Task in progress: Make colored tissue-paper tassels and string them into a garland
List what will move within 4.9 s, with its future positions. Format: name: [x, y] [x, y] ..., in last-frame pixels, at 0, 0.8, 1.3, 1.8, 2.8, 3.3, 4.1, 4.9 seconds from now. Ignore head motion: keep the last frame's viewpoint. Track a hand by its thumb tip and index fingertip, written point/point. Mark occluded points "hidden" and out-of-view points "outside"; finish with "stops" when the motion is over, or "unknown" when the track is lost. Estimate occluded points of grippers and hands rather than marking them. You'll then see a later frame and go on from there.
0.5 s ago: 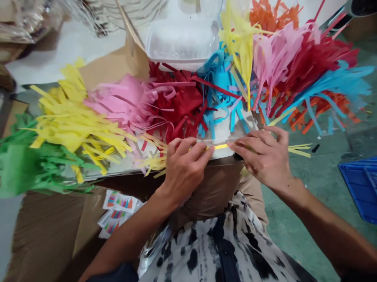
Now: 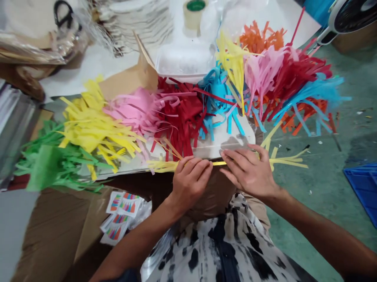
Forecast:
yellow tissue-paper tassel: [218, 164] [222, 167] [218, 166] [206, 167] [196, 164] [200, 166] [204, 172] [205, 169]
left hand: [208, 169]/[216, 166] [226, 174]/[225, 177] [214, 165]/[209, 169] [198, 149]/[196, 153] [170, 148]/[172, 149] [191, 161]/[190, 162] [197, 170]/[197, 173] [203, 167]/[201, 163]
right hand: [224, 165]/[218, 157] [233, 163]/[227, 159] [212, 154]/[213, 159] [189, 136]/[195, 141] [177, 86]/[178, 92] [200, 154]/[198, 152] [207, 165]/[203, 164] [210, 164]/[210, 163]

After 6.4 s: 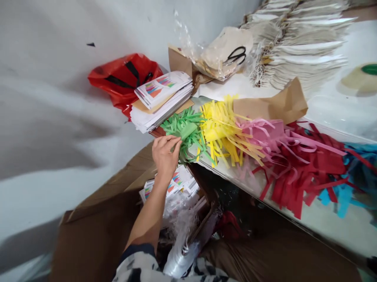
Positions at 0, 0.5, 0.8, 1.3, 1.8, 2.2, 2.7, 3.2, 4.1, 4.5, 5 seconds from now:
green fringed tissue-paper tassel: [187, 132] [181, 123] [186, 113] [208, 53] hidden hidden outside outside [373, 243] outside [363, 246]
left hand: [181, 140]/[181, 137] [167, 118]/[168, 121] [176, 93]/[174, 97] outside unknown

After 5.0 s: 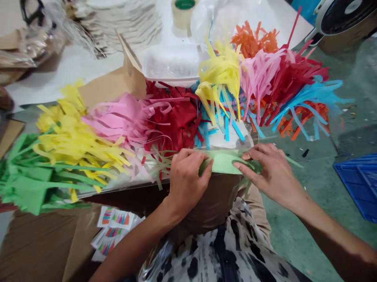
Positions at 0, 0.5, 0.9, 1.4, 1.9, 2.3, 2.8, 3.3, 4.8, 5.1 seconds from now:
green fringed tissue-paper tassel: [224, 162] [221, 159] [221, 161] [222, 162] [227, 159] [228, 154] [225, 154] [214, 159] [222, 160] [222, 159]
left hand: [210, 161]/[208, 163] [206, 160]/[205, 159] [207, 158]/[209, 150] [208, 157]/[212, 154] [208, 157]/[214, 155] [214, 163]/[220, 161] [214, 171]/[226, 166] [150, 167]/[161, 167] [206, 162]/[202, 164] [205, 160]/[201, 164]
right hand: [237, 163]/[244, 163] [234, 155]/[247, 164] [233, 158]/[246, 163] [235, 172]/[240, 165] [259, 161]/[258, 157] [257, 176]/[243, 161] [234, 183]/[229, 165] [229, 178]/[227, 156] [241, 158]/[242, 159] [239, 158]/[242, 158]

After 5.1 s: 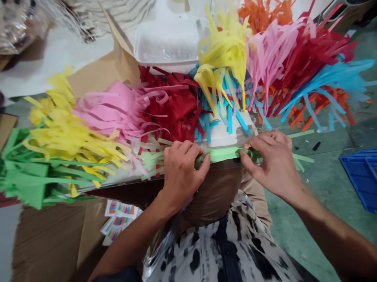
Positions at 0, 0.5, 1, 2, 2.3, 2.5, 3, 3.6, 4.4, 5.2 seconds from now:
green fringed tissue-paper tassel: [224, 154] [226, 155] [235, 153] [224, 164] [226, 163] [226, 163] [226, 162] [219, 164] [232, 164] [229, 162]
left hand: [206, 155]/[202, 159] [208, 162]/[219, 160] [223, 172]/[232, 162] [213, 170]/[218, 171] [213, 170]/[214, 172] [212, 168]/[211, 170] [209, 162]/[204, 166] [189, 166]/[201, 166] [226, 169]/[222, 167] [218, 160]/[212, 160]
right hand: [243, 152]/[246, 152] [246, 167]/[232, 158] [247, 169]/[237, 161] [240, 170]/[235, 163] [247, 164]/[245, 164] [246, 162]/[248, 161] [243, 159]/[247, 157] [249, 170]/[240, 165] [246, 163]/[243, 163] [243, 163]/[243, 159]

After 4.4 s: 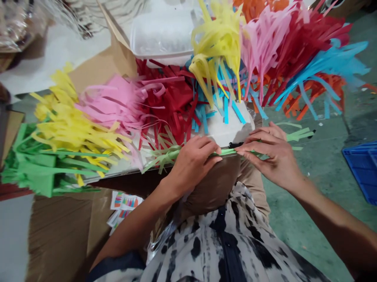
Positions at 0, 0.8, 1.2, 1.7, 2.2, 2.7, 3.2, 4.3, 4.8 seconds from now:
green fringed tissue-paper tassel: [228, 152] [225, 151] [223, 152] [225, 151] [222, 147] [222, 147] [213, 157] [200, 186] [157, 173]
left hand: [222, 157]/[218, 155] [214, 150]/[208, 149] [212, 149]/[208, 152] [213, 149]/[206, 149] [210, 149]/[202, 148] [206, 149]/[217, 148] [205, 163]/[211, 162] [208, 171]/[202, 172] [159, 155]/[158, 159]
right hand: [241, 151]/[238, 151] [238, 151]/[238, 147] [230, 153]/[232, 152] [240, 147]/[242, 150] [238, 145]/[240, 146] [237, 150]/[223, 149] [227, 161]/[215, 157] [207, 156]/[201, 166] [146, 89]/[157, 103]

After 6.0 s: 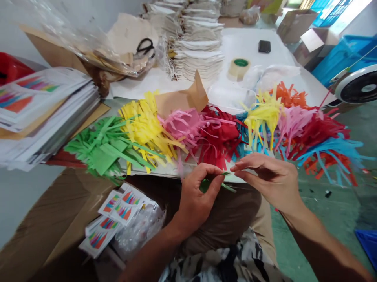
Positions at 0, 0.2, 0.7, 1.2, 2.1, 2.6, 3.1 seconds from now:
green fringed tissue-paper tassel: [213, 182] [221, 184] [225, 189] [225, 188] hidden hidden hidden
left hand: [223, 176]/[223, 177] [234, 179]/[233, 180] [238, 184]/[240, 184] [241, 185]/[239, 176] [215, 180]/[215, 178] [94, 180]/[85, 169] [101, 182]/[89, 173]
right hand: [234, 175]/[236, 171] [243, 178]/[245, 174] [244, 183]/[242, 179] [244, 187]/[244, 183] unknown

